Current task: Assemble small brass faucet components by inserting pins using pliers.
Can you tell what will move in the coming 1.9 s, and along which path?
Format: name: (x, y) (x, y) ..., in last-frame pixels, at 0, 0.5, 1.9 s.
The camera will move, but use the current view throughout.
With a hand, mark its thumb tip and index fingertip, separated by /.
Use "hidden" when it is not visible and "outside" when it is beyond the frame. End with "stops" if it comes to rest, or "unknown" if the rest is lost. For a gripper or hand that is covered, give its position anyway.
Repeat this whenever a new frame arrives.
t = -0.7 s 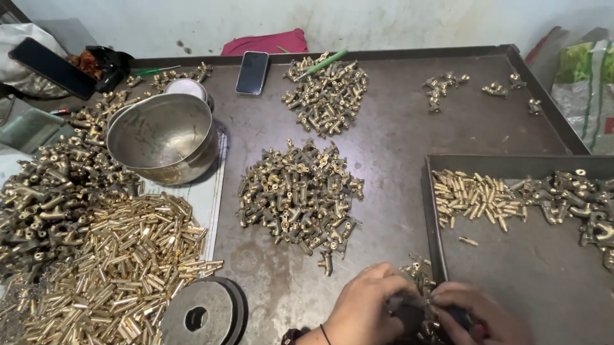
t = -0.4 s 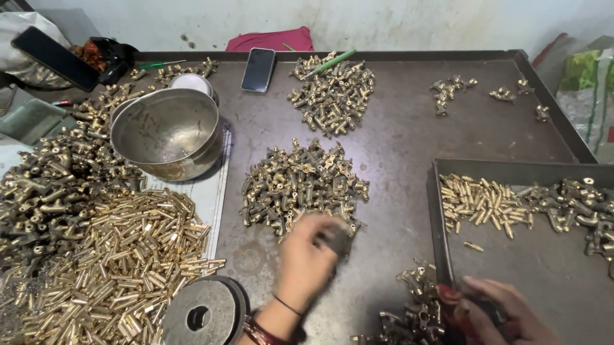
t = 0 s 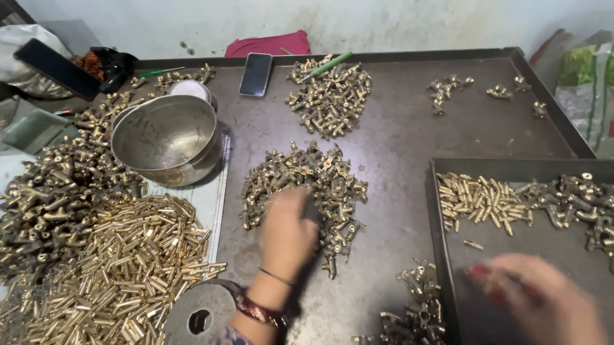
red-handled pliers: (499, 284) (469, 243) (457, 307)
left hand: (305, 222)/(309, 196) (403, 319)/(426, 295) (403, 285)/(414, 263)
right hand: (485, 276)/(483, 265) (461, 247)/(469, 233) (448, 304)/(436, 285)

